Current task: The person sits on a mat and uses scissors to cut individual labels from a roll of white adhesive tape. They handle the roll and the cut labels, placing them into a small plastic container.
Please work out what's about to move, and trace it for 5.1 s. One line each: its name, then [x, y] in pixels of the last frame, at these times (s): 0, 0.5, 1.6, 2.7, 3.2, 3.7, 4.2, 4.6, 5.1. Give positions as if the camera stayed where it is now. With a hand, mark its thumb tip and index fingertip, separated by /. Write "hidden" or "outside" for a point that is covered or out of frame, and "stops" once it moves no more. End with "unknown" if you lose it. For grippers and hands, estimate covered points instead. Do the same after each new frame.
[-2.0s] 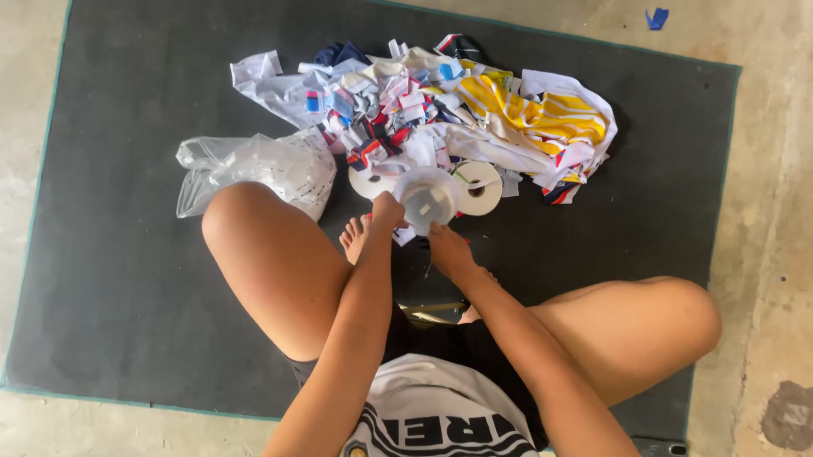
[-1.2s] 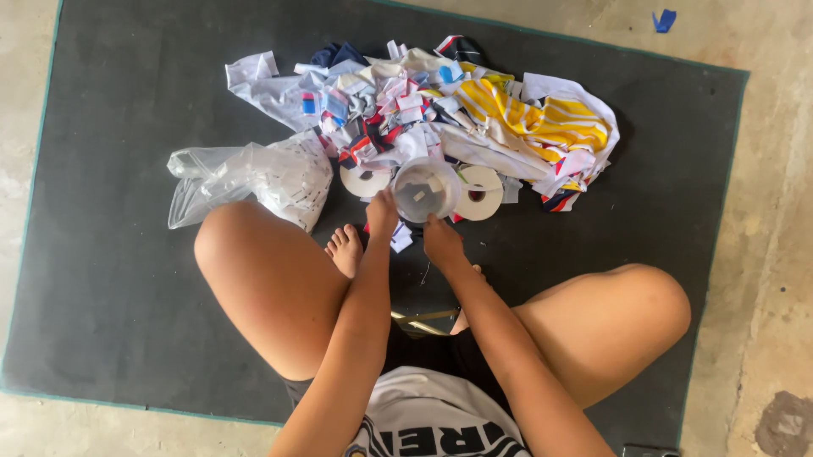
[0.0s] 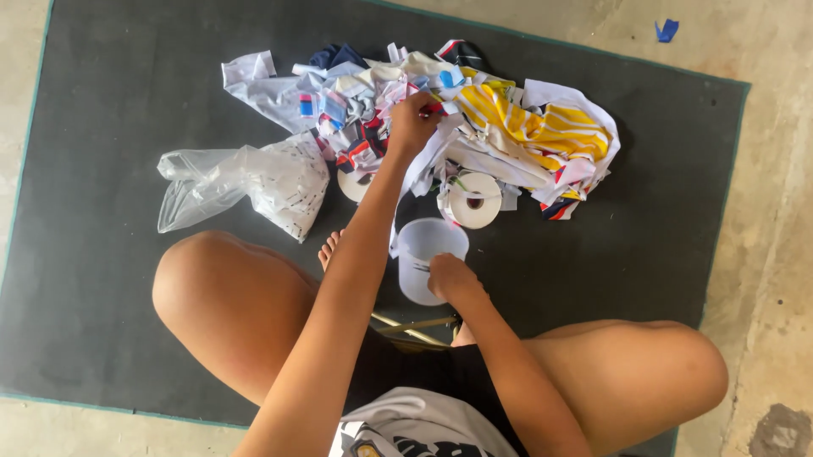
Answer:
small clear plastic container: [432, 259] [432, 200] [486, 203] [421, 202] [412, 203] [418, 237] stops
large roll of white printed labels: [356, 183] [356, 183] [356, 183] [367, 182] [359, 144] [434, 169] [500, 182] [550, 246] [527, 180]
red and green thread scissors: [424, 265] hidden [495, 221] [413, 247] [442, 233] [490, 210] [581, 167] [570, 256] [635, 181]
thin white fabric tie strip: hidden hidden hidden hidden hidden hidden [493, 121] [533, 180] [556, 144]
white fabric scrap with red and navy trim: [429, 142] [414, 153] [420, 163] [416, 148] stops
left hand: [436, 116]/[437, 105] [355, 196]/[354, 187] [419, 213]/[413, 194] [377, 209]/[376, 206] [370, 141]/[367, 114] [426, 152]/[393, 69] [439, 113]/[451, 88] [485, 171]/[501, 116] [478, 129]/[475, 107]
right hand: [438, 279]/[441, 280] [437, 247]/[434, 238] [490, 222]/[488, 226] [422, 247]/[423, 245] [410, 247]/[410, 251] [444, 181]/[431, 175] [557, 146]/[551, 129] [532, 213]/[563, 194] [590, 162]/[586, 183]

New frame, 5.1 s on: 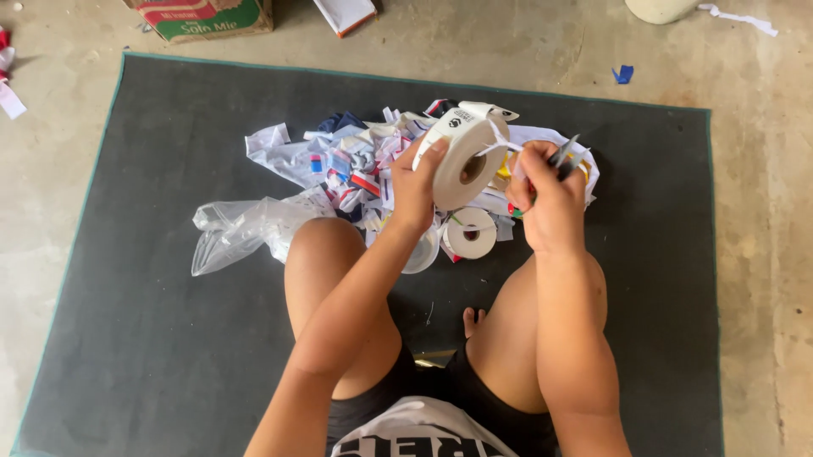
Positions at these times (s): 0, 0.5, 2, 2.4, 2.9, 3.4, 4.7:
large roll of white printed labels: [466, 160] [477, 169] [393, 131] [322, 127] [273, 116] [255, 117] [614, 92]
red and green thread scissors: [561, 159] [604, 150] [680, 184] [642, 156] [481, 168] [336, 179] [633, 124]
thin white fabric tie strip: [499, 142] [533, 140] [619, 137] [635, 175] [450, 157] hidden hidden
left hand: [439, 141]/[437, 127] [448, 146]/[454, 150] [344, 115]/[361, 102] [305, 109]/[299, 105] [283, 116]/[245, 99] [254, 108]/[226, 105] [402, 280]/[384, 268]
right hand: [524, 149]/[524, 166] [571, 131]/[565, 141] [691, 168]/[673, 163] [616, 157]/[617, 158] [450, 160]/[451, 160] [335, 188]/[336, 178] [607, 95]/[601, 102]

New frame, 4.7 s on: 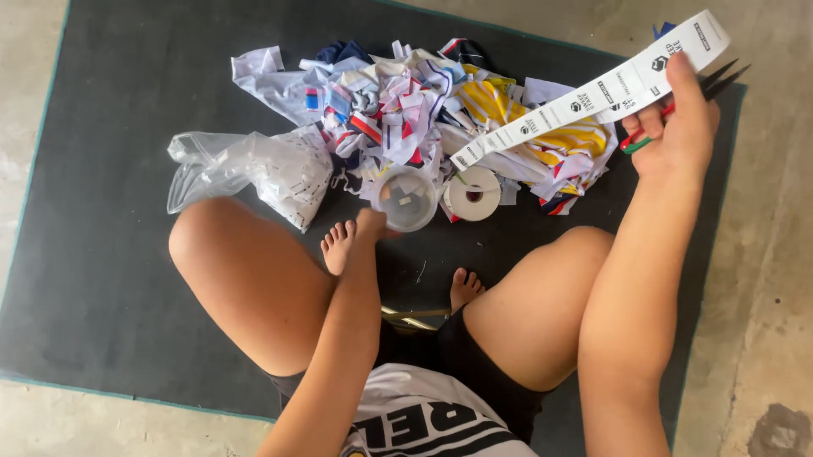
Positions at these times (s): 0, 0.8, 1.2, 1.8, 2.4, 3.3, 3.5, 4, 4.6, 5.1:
small clear plastic container: [405, 199] [380, 171] [360, 171] [360, 175] [359, 177] [363, 183] stops
large roll of white printed labels: [680, 53] [593, 94] [610, 89] [469, 145] [449, 144] stops
red and green thread scissors: [696, 96] [633, 110] [634, 98] [451, 160] [455, 212] [486, 183] [496, 175] [609, 127] [670, 153] [646, 158]
left hand: [396, 237]/[379, 223] [354, 183]/[348, 170] [350, 186]/[337, 178] [337, 184]/[334, 203] [367, 224]/[357, 206] [414, 187]/[414, 192] [450, 179]/[448, 182] [492, 211]/[495, 191] [488, 242]/[510, 188] [481, 278]/[522, 234]
right hand: [675, 56]/[662, 65] [579, 92]/[597, 111] [579, 86]/[601, 102] [445, 170]/[468, 140] [447, 221]/[454, 213] [438, 188]/[437, 187] [479, 156]/[469, 153] [580, 107]/[567, 96] [668, 114]/[640, 105] [633, 127]/[608, 121]

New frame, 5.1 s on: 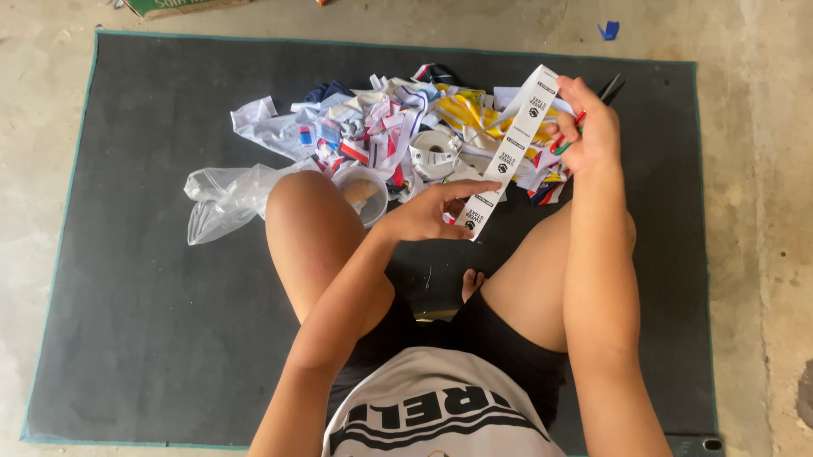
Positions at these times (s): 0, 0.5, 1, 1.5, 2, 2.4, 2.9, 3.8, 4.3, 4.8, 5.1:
red and green thread scissors: [594, 107] [574, 108] [521, 165] [509, 179] [501, 184] [514, 168] [508, 164] [508, 170] [506, 171] [500, 172] [511, 171]
left hand: [471, 235]/[498, 187] [469, 227]/[482, 159] [462, 200]/[462, 141] [460, 190]/[461, 144] [465, 193]/[464, 140] [460, 194]/[458, 141] [461, 196]/[455, 135] [456, 186]/[452, 135] [438, 163]/[447, 130] [460, 193]/[453, 135] [466, 200]/[466, 140]
right hand: [576, 81]/[556, 83] [543, 102]/[536, 111] [488, 174]/[485, 162] [481, 189]/[480, 184] [477, 193]/[479, 190] [497, 174]/[501, 163] [498, 170]/[487, 163] [497, 172]/[499, 164] [491, 176]/[494, 167] [492, 165]/[500, 158] [492, 157]/[503, 154]

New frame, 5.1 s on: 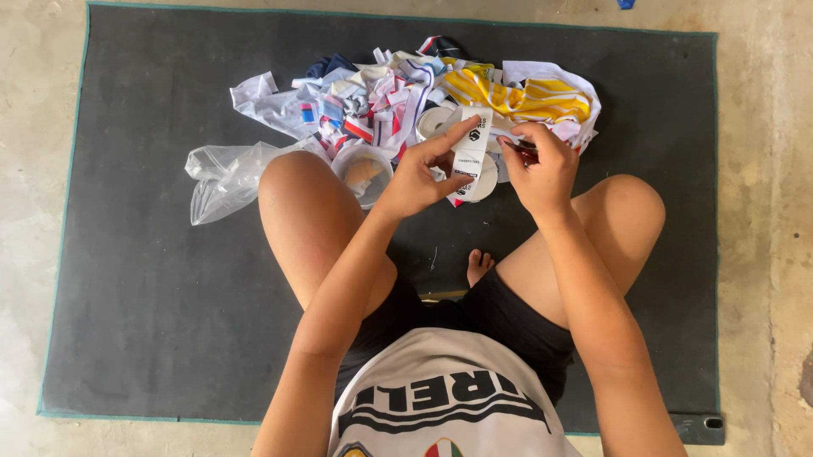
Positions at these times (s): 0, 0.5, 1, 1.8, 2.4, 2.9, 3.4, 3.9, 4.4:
red and green thread scissors: [521, 150] [553, 142] [579, 134] [521, 152] [498, 156] [493, 157] stops
left hand: [474, 181]/[476, 116] [489, 214]/[516, 167] [490, 219]/[516, 188] [478, 192]/[488, 127] [479, 193]/[488, 127] [477, 194]/[486, 136] [477, 194]/[485, 137] [479, 196]/[487, 135] [474, 196]/[483, 143]
right hand: [502, 135]/[513, 132] [538, 116]/[518, 105] [548, 119]/[546, 119] [503, 154]/[508, 141] [502, 148]/[506, 137] [501, 154]/[502, 136] stops

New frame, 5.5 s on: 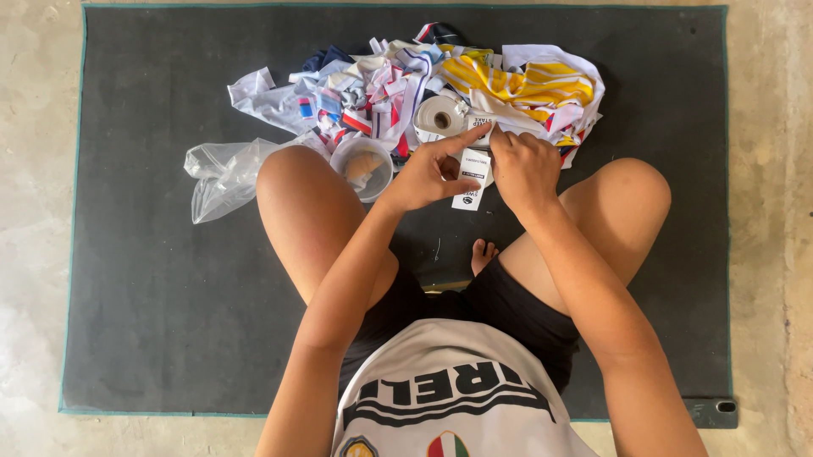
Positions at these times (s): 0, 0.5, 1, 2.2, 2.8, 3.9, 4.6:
red and green thread scissors: [488, 149] [529, 140] [561, 122] [582, 148] [561, 141] [568, 154] [530, 134]
single white printed label: [470, 180] [469, 178] [365, 128] [417, 195] [417, 192] [358, 168] [367, 187]
left hand: [474, 185]/[483, 131] [476, 185]/[483, 120] [366, 142]/[363, 114] [434, 228]/[432, 211] [423, 219]/[424, 214] [374, 167]/[364, 169] [464, 181]/[461, 103]
right hand: [501, 146]/[495, 129] [500, 141]/[488, 129] [532, 114]/[523, 103] [551, 147]/[534, 134] [531, 144]/[506, 150] [538, 146]/[522, 138] [499, 133]/[494, 122]

